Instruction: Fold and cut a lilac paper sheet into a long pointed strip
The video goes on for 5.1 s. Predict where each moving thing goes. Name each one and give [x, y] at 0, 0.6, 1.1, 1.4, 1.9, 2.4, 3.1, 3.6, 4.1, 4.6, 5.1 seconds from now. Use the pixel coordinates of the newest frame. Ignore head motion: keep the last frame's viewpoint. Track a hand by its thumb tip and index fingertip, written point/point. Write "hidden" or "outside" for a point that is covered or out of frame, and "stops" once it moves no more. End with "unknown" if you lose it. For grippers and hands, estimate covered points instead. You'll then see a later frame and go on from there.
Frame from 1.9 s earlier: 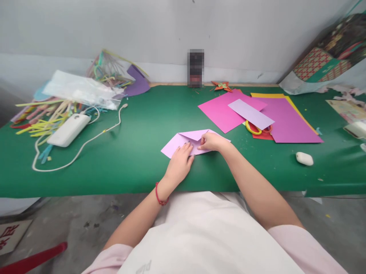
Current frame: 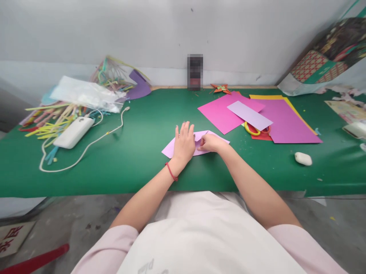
left hand: [190, 136]/[192, 127] [195, 136]/[193, 126] [198, 139]/[201, 130] [198, 139]/[202, 131] [183, 132]/[189, 126] [191, 137]/[198, 130] [194, 136]/[199, 131] [195, 137]/[199, 132] [194, 137]/[199, 133] [189, 137]/[196, 130] [194, 135]/[197, 130]
right hand: [199, 150]/[200, 149] [199, 149]/[200, 150] [200, 149]/[196, 145] [200, 148]/[196, 146] [199, 150]/[200, 149] [199, 150]/[200, 150] [213, 137]/[213, 140] [198, 131]/[195, 126] [209, 125]/[201, 125] [221, 124]/[211, 122] [189, 131]/[185, 123]

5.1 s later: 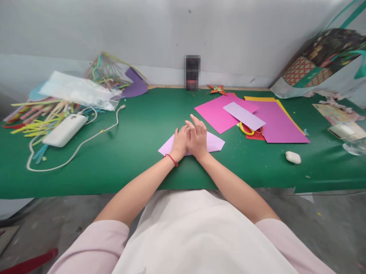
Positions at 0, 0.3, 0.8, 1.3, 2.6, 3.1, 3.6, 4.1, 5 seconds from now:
right hand: [186, 131]/[182, 122] [181, 131]/[175, 124] [205, 120]/[196, 121] [224, 120]/[215, 123] [208, 119]/[197, 124] [213, 119]/[205, 125] [203, 123]/[195, 126] [220, 122]/[209, 126] [230, 120]/[227, 118]

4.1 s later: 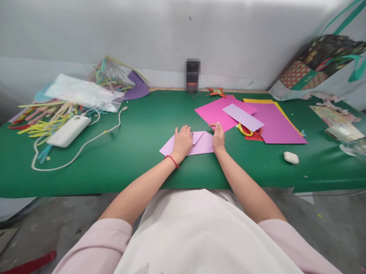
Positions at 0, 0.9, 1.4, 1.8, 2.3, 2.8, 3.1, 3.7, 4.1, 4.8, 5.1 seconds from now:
folded lilac paper sheet: [194, 143] [193, 143] [191, 143] [191, 144] [191, 144] [192, 146] [189, 153] [189, 142] [191, 125] [192, 127] [194, 128]
flat lilac paper rectangle: [244, 117] [244, 117] [244, 118] [243, 117] [221, 106] [219, 110] stops
red and yellow scissors: [249, 131] [249, 131] [249, 131] [249, 131] [249, 131] [247, 119] [258, 105] [255, 115] [241, 115] [217, 122] [220, 123]
left hand: [190, 134]/[191, 128] [193, 132]/[197, 127] [185, 129]/[190, 127] [182, 128]/[188, 126] [182, 130]/[187, 128] [184, 138]/[185, 132] [184, 144]/[184, 142] [181, 134]/[183, 134] [176, 126]/[177, 119] [182, 127]/[184, 118] [188, 135]/[191, 127]
right hand: [219, 123]/[209, 127] [229, 121]/[226, 119] [228, 124]/[230, 123] [226, 125]/[231, 123] [226, 120]/[223, 117] [239, 124]/[242, 119] [245, 114]/[258, 105] [248, 110]/[242, 109] [235, 110]/[227, 111] [210, 114]/[205, 118] [213, 115]/[210, 119]

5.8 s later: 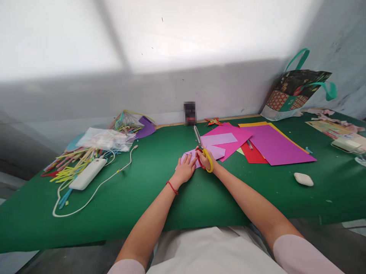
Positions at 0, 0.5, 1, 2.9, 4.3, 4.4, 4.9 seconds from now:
red and yellow scissors: [202, 152] [227, 144] [227, 143] [214, 143] [195, 150] [194, 151] [189, 154]
left hand: [195, 165]/[196, 158] [194, 165]/[197, 158] [192, 166]/[196, 160] [188, 172]/[194, 165] [185, 173]/[191, 164] [185, 173]/[191, 164] [184, 173]/[191, 160]
right hand: [196, 150]/[196, 151] [220, 141]/[220, 142] [221, 140]/[221, 141] [215, 142]/[216, 143] unknown

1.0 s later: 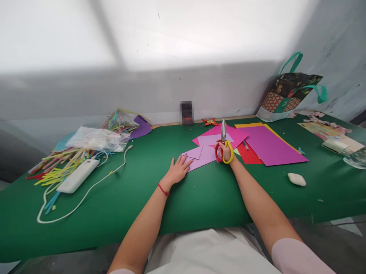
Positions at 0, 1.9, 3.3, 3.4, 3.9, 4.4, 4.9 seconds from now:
red and yellow scissors: [224, 145] [215, 146] [195, 154] [194, 155] [189, 158] stops
left hand: [189, 167]/[192, 161] [184, 173]/[190, 166] [181, 175]/[187, 165] [181, 174]/[188, 165] [180, 175]/[187, 161] [177, 173]/[188, 161] [175, 174]/[184, 163]

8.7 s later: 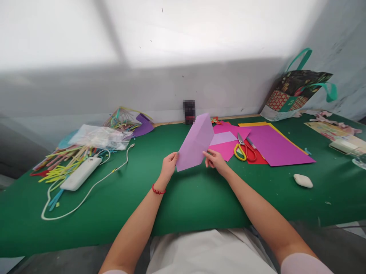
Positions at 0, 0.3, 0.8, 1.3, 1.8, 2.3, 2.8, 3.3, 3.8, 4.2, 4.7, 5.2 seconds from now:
folded lilac paper sheet: [196, 142] [198, 142] [204, 135] [193, 145] [191, 156] [190, 158] [190, 164] [191, 164] [193, 164] [194, 162] [196, 166] [197, 164]
left hand: [180, 152]/[182, 158] [181, 153]/[183, 156] [179, 151]/[181, 150] [178, 152]/[179, 153] [171, 156]/[170, 149] [192, 173]/[194, 163] [190, 171]/[193, 166] [191, 168]/[191, 158] [195, 178]/[198, 167] [195, 173]/[197, 173] [195, 179]/[200, 178] [192, 171]/[193, 173]
right hand: [203, 151]/[200, 153] [204, 152]/[202, 155] [208, 148]/[208, 153] [205, 154]/[200, 145] [200, 163]/[196, 161] [197, 163]/[197, 165] [194, 166]/[191, 157] [193, 168]/[191, 157] [196, 169]/[195, 158] [199, 172]/[196, 164] [209, 174]/[203, 174] [208, 167]/[206, 170]

